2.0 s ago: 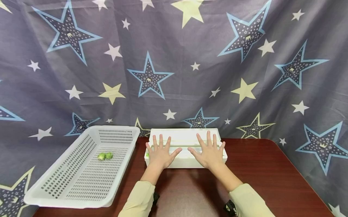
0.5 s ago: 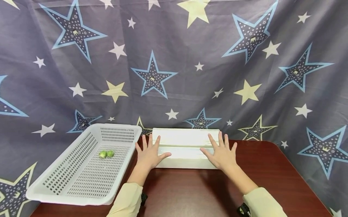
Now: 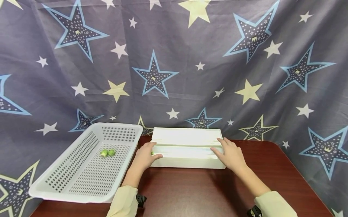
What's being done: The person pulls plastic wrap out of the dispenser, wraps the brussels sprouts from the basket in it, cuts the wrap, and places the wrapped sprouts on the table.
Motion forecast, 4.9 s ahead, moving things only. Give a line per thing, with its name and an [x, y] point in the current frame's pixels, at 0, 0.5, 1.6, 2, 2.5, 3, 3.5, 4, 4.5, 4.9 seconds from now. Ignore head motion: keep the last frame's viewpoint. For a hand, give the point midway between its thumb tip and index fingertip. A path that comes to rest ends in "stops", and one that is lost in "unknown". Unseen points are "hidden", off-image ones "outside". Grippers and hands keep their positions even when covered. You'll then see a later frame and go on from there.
left hand: [156, 148] [153, 150] [153, 147] [152, 146] [152, 145] [150, 145] [150, 145] [149, 147] [147, 148] [146, 150]
right hand: [210, 143] [216, 153] [217, 152] [217, 150] [218, 149] [219, 149] [221, 149] [223, 151] [226, 153] [228, 156]

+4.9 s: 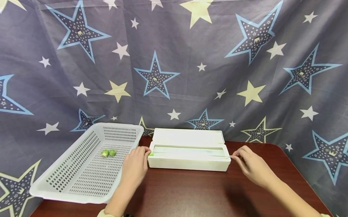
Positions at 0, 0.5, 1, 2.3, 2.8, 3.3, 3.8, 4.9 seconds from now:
clear plastic wrap sheet: [189, 155] [189, 156] [189, 158] [190, 172] [190, 179] [189, 184] [189, 186] [188, 187]
left hand: [147, 151] [145, 155] [143, 160] [141, 181] [143, 193] [145, 199] [146, 205] [144, 205]
right hand: [229, 158] [232, 161] [235, 166] [239, 191] [236, 202] [230, 209] [224, 212] [221, 209]

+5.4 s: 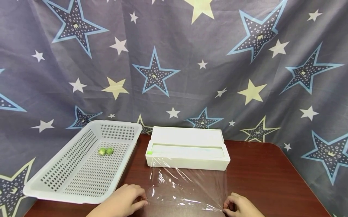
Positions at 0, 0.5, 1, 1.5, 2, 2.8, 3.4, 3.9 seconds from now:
left hand: [143, 201] [130, 171] [107, 133] [101, 130] [100, 140] [100, 147] [101, 150] [99, 147]

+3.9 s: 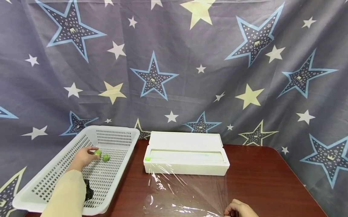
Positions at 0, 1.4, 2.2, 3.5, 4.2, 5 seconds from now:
green brussels sprout: [98, 154] [116, 139] [135, 145] [159, 151] [169, 162] [179, 177]
left hand: [95, 152] [115, 138] [133, 143] [157, 151] [167, 162] [177, 176]

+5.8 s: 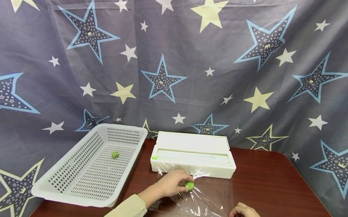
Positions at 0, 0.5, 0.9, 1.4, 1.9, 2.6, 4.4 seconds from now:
left hand: [187, 185] [187, 189] [187, 190] [184, 188] [173, 187] [159, 197] [150, 195]
right hand: outside outside outside outside outside outside [226, 208]

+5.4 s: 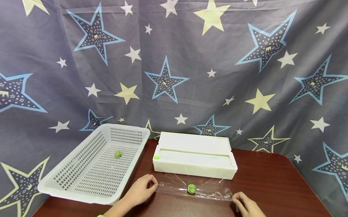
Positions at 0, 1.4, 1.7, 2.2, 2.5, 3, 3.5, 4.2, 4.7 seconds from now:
left hand: [154, 184] [154, 179] [154, 180] [155, 180] [155, 180] [154, 180] [153, 180] [153, 172] [152, 160]
right hand: [228, 198] [224, 185] stops

